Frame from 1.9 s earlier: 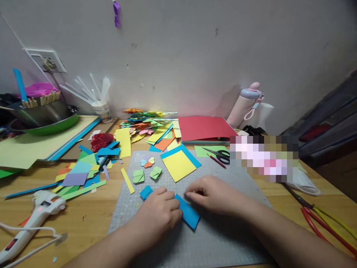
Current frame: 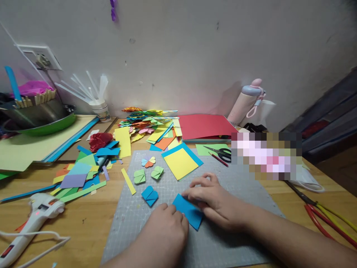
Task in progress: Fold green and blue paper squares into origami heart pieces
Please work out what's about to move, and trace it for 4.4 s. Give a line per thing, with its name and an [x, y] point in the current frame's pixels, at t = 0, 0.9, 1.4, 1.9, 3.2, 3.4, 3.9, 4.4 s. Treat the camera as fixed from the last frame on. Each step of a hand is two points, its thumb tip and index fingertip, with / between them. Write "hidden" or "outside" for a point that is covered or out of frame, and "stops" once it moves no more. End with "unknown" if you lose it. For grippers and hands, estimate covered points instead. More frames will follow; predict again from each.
blue paper square: [187, 211] [188, 212] [187, 212] [187, 209] [196, 209] [193, 209] stops
left hand: [181, 228]/[181, 231] [180, 226]/[182, 231] [188, 224]/[194, 199] [184, 205]/[186, 205] [190, 208]/[181, 209] [187, 206]/[177, 200] [191, 205]/[185, 202] [191, 204]/[183, 204]
right hand: [202, 206]/[185, 200] [232, 242]/[213, 238] [202, 199]/[198, 194] [200, 191]/[199, 187] [200, 208]/[188, 200] [209, 221]/[190, 195] [198, 217]/[193, 197] [195, 209]/[192, 205]

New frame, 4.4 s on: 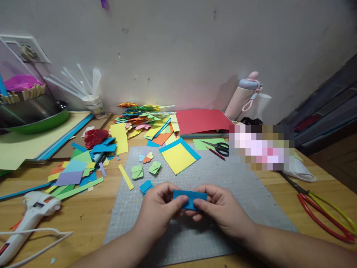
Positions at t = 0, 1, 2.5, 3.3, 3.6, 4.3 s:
blue paper square: [190, 200] [189, 202] [189, 214] [188, 214] [188, 213] [190, 208]
left hand: [188, 197]/[181, 197] [190, 196]/[179, 198] [186, 205]/[185, 210] [176, 202]/[188, 204] [175, 206]/[187, 212] [187, 204]/[186, 207]
right hand: [191, 201]/[190, 197] [192, 199]/[190, 200] [188, 210]/[190, 213] [192, 198]/[194, 204] [192, 197]/[194, 202] [191, 203]/[195, 210]

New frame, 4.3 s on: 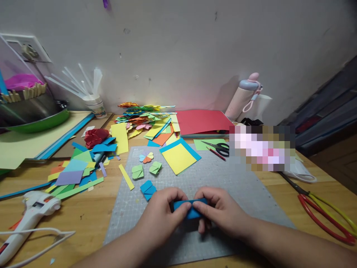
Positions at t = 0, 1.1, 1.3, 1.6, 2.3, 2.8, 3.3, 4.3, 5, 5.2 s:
blue paper square: [191, 208] [191, 221] [191, 212] [191, 211] [191, 209] [193, 208] stops
left hand: [188, 204]/[187, 207] [188, 209]/[188, 215] [182, 202]/[185, 204] [180, 204]/[186, 207] [182, 206]/[191, 207] [181, 205]/[196, 203] [181, 204]/[194, 200] [180, 205]/[196, 201] [183, 206]/[194, 201] [182, 206]/[195, 201]
right hand: [192, 203]/[196, 210] [190, 211]/[193, 218] [193, 203]/[196, 211] [195, 199]/[197, 206] [197, 192]/[199, 198] [216, 232]/[215, 238] [210, 246]/[206, 239] [228, 228]/[209, 220] [210, 263]/[202, 252] [212, 267]/[204, 255]

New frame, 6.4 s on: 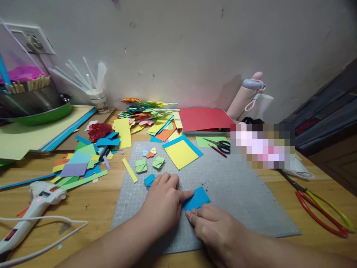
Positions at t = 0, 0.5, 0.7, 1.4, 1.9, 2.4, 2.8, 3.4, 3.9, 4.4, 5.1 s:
blue paper square: [196, 200] [196, 201] [196, 201] [189, 186] [189, 187] [192, 187] [198, 184] [196, 179] [198, 179] [195, 175] [189, 168]
left hand: [185, 198]/[196, 193] [183, 198]/[198, 194] [186, 200]/[197, 195] [184, 179]/[177, 191] [188, 185]/[177, 197] [191, 188]/[177, 198] [180, 179]/[188, 180] [192, 194]/[188, 189] [196, 199]/[194, 191] [192, 192]/[190, 178] [188, 185]/[186, 168]
right hand: [207, 244]/[188, 233] [231, 219]/[213, 211] [228, 212]/[217, 212] [193, 181]/[190, 189] [195, 186]/[191, 185] [198, 191]/[188, 178] [202, 178]/[193, 175] [201, 177]/[190, 171] [205, 171]/[195, 160] [208, 168]/[203, 153] [198, 185]/[194, 176]

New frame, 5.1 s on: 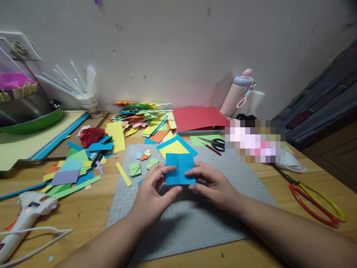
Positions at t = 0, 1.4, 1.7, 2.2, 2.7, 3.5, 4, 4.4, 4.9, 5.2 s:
blue paper square: [180, 169] [183, 178] [183, 179] [183, 178] [183, 181] [178, 183] [176, 183] [175, 183] [183, 187] [188, 198]
left hand: [180, 187]/[177, 170] [180, 185]/[164, 192] [180, 186]/[165, 194] [181, 184]/[166, 192] [184, 186]/[172, 180] [185, 189]/[181, 197] [181, 188]/[177, 194] [181, 188]/[180, 191] [186, 191]/[184, 193] [187, 197]/[183, 201]
right hand: [190, 186]/[186, 177] [190, 184]/[201, 185] [190, 184]/[201, 185] [188, 185]/[200, 185] [189, 186]/[201, 176] [181, 195]/[184, 198] [186, 189]/[187, 196] [191, 183]/[189, 195] [187, 197]/[188, 202] [188, 207]/[188, 207]

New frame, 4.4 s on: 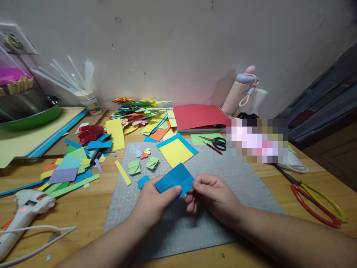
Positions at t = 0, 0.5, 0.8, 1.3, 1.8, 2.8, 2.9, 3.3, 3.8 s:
blue paper square: [175, 182] [184, 186] [189, 198] [189, 190] [197, 201] [197, 209] [197, 210] [196, 212] [196, 212]
left hand: [182, 187]/[181, 191] [187, 191]/[184, 193] [188, 197]/[183, 201] [186, 192]/[182, 194] [192, 198]/[181, 202] [189, 197]/[176, 201] [189, 199]/[174, 202] [187, 196]/[174, 199] [184, 194]/[170, 201]
right hand: [192, 183]/[190, 195] [187, 197]/[189, 202] [189, 207]/[189, 208] [186, 197]/[185, 198] [190, 207]/[193, 209] [192, 212]/[198, 207] [192, 212]/[200, 209] [191, 213]/[199, 208] [190, 216]/[199, 212]

